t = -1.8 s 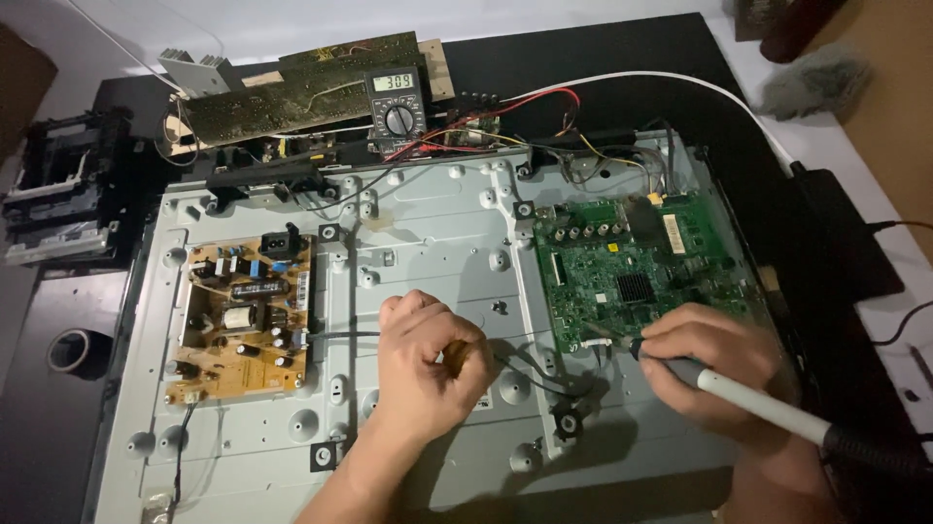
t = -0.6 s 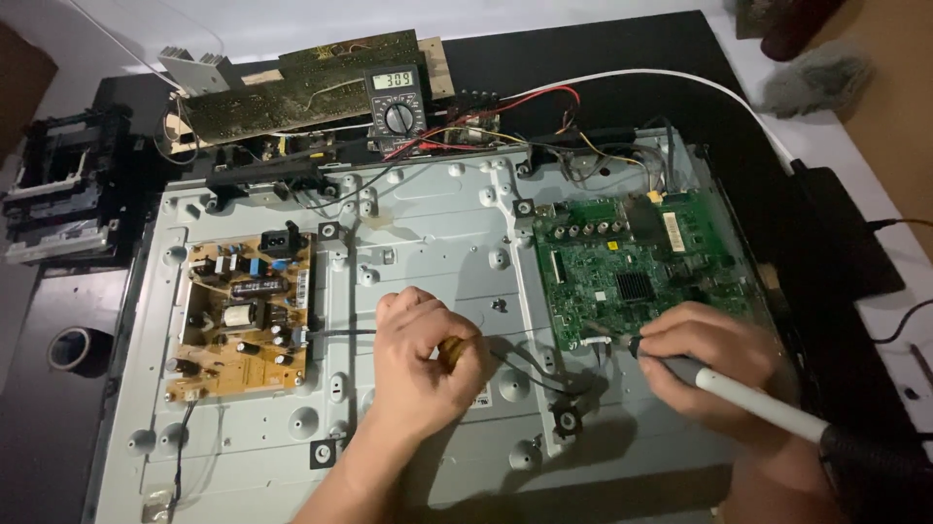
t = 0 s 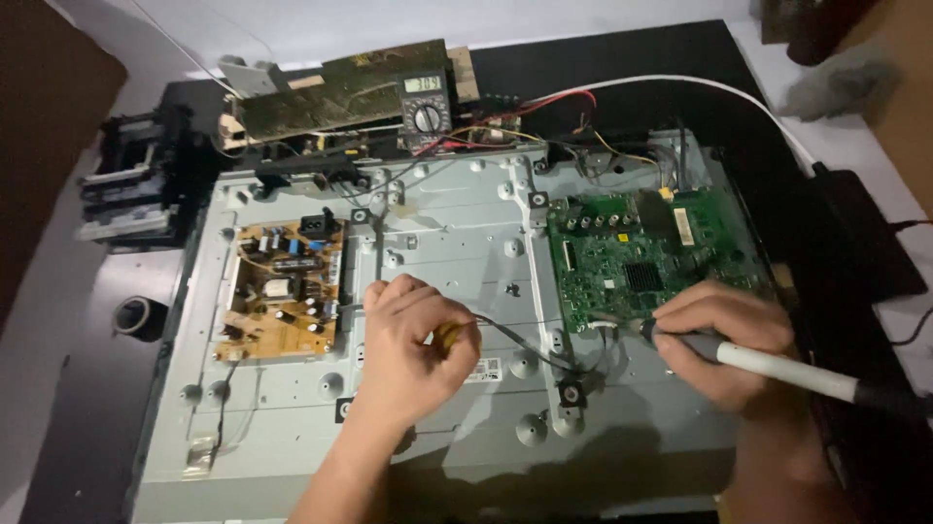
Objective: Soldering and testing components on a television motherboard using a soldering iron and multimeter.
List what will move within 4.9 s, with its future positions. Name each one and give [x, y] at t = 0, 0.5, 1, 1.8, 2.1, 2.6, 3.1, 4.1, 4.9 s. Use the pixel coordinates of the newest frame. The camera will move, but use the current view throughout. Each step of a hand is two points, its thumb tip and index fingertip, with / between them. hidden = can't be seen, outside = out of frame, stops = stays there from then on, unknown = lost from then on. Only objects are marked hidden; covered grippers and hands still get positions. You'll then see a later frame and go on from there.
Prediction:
white-handled soldering iron: [755, 361] [734, 350] [730, 350] [719, 354] [715, 355] [716, 360] [709, 355] [726, 357] [720, 359]
yellow solder wire spool: [448, 339] [463, 354] [466, 354] [463, 353] [462, 352] [464, 352] [461, 350] stops
right hand: [656, 336]/[658, 335] [639, 330]/[650, 335] [639, 330]/[648, 336] [633, 332]/[639, 339] [630, 334]/[638, 340] [631, 337]/[637, 345] [630, 338]/[634, 338] stops

